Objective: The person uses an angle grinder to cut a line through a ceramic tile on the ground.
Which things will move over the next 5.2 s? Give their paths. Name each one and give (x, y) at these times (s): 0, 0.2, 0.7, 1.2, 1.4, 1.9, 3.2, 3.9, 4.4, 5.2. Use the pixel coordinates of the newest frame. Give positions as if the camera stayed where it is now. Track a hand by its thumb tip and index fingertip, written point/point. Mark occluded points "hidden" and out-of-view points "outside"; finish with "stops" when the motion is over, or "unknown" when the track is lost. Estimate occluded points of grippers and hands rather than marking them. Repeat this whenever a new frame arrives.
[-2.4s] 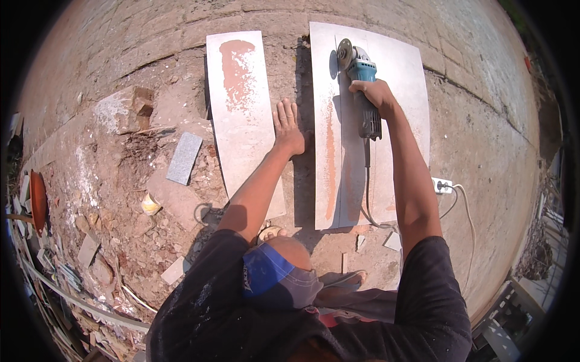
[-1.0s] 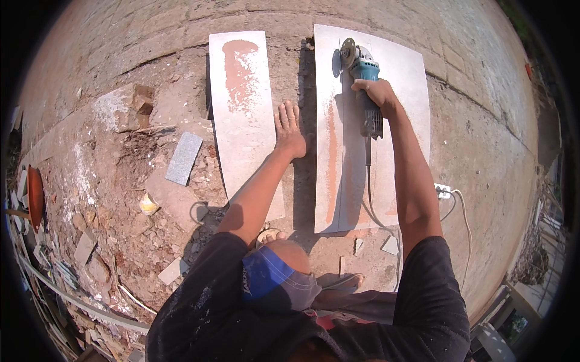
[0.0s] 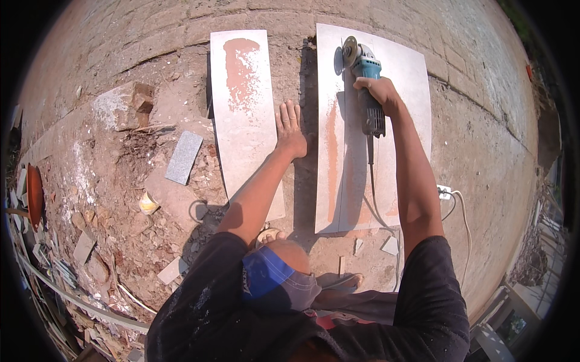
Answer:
teal corded angle grinder: (368, 81) (367, 77) (368, 77) (367, 79) (367, 77) (367, 74) (368, 72) stops
right hand: (357, 86)/(363, 91) (356, 83)/(363, 87) (356, 82)/(362, 86) (356, 85)/(362, 89) (357, 83)/(362, 88) (356, 79)/(363, 83) (355, 76)/(362, 81) (355, 72)/(362, 77) stops

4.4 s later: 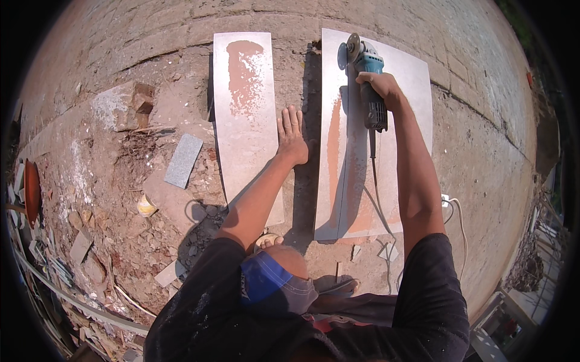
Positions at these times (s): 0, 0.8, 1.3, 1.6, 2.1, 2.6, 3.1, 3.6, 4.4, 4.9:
teal corded angle grinder: (372, 76) (372, 74) (372, 77) (386, 91) (450, 183) (439, 258) (383, 258) (377, 256) stops
right hand: (359, 80)/(366, 84) (359, 77)/(365, 83) (361, 81)/(367, 86) (376, 95)/(378, 98) (442, 190)/(441, 183) (429, 266)/(434, 254) (375, 265)/(383, 250) (368, 263)/(377, 250) stops

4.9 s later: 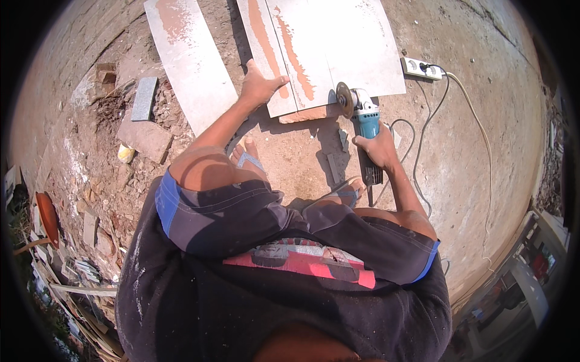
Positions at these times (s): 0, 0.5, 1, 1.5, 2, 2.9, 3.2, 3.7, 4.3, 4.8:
teal corded angle grinder: (366, 132) (366, 128) (366, 124) (366, 119) (367, 113) (365, 104) (364, 102) (363, 97) (363, 93) (361, 90)
right hand: (356, 140)/(367, 126) (355, 136)/(366, 124) (354, 132)/(364, 119) (353, 125)/(363, 115) (353, 121)/(363, 111) (353, 112)/(361, 102) (352, 109)/(361, 99) (351, 104)/(359, 96) (350, 101)/(360, 92) (350, 98)/(358, 90)

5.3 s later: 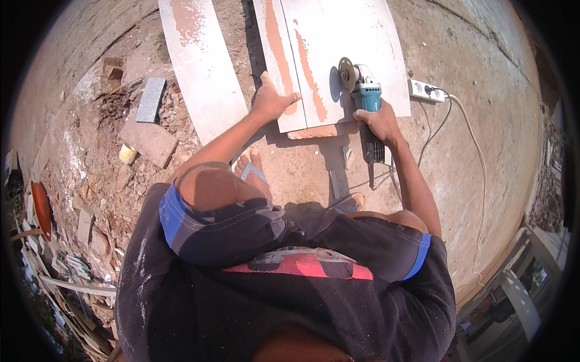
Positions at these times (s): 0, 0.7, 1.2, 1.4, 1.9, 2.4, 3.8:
teal corded angle grinder: (369, 108) (367, 101) (367, 96) (367, 95) (366, 91) (366, 86) (364, 75)
right hand: (358, 115)/(365, 108) (356, 109)/(364, 101) (356, 104)/(363, 97) (355, 102)/(363, 96) (355, 98)/(362, 92) (354, 94)/(361, 89) (352, 83)/(360, 79)

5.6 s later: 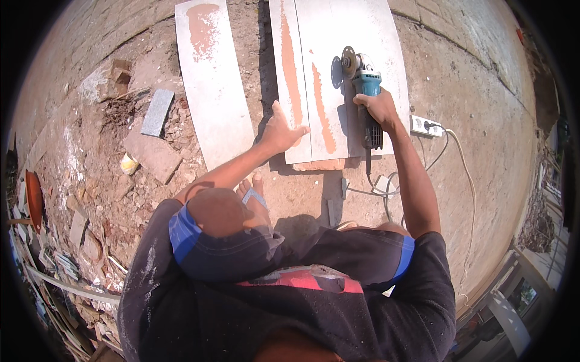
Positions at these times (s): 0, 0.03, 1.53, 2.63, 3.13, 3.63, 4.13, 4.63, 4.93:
teal corded angle grinder: (368, 94) (368, 94) (367, 78) (366, 70) (365, 63) (364, 58) (364, 53) (363, 49) (362, 46)
left hand: (308, 130)/(271, 102) (308, 130)/(271, 102) (263, 102)/(258, 74) (265, 104)/(258, 72) stops
right hand: (357, 100)/(362, 98) (357, 100)/(362, 97) (356, 83)/(362, 83) (355, 73)/(360, 74) (354, 68)/(360, 70) (352, 62)/(360, 64) (353, 58)/(359, 59) (352, 53)/(359, 55) (352, 51)/(358, 52)

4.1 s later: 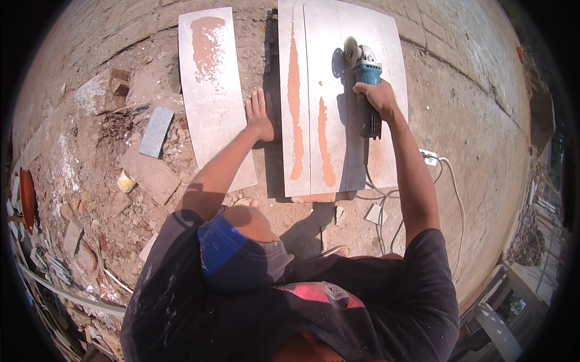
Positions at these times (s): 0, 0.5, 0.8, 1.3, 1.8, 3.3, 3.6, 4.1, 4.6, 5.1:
teal corded angle grinder: (369, 84) (368, 80) (368, 77) (368, 73) (369, 69) (366, 57) (365, 55) (366, 51) (364, 47) (364, 44)
right hand: (357, 89)/(363, 90) (357, 84)/(363, 85) (357, 82)/(363, 82) (357, 78)/(362, 79) (357, 74)/(363, 76) (355, 61)/(361, 64) (355, 59)/(361, 62) (354, 55)/(360, 60) (354, 51)/(360, 55) (353, 48)/(359, 52)

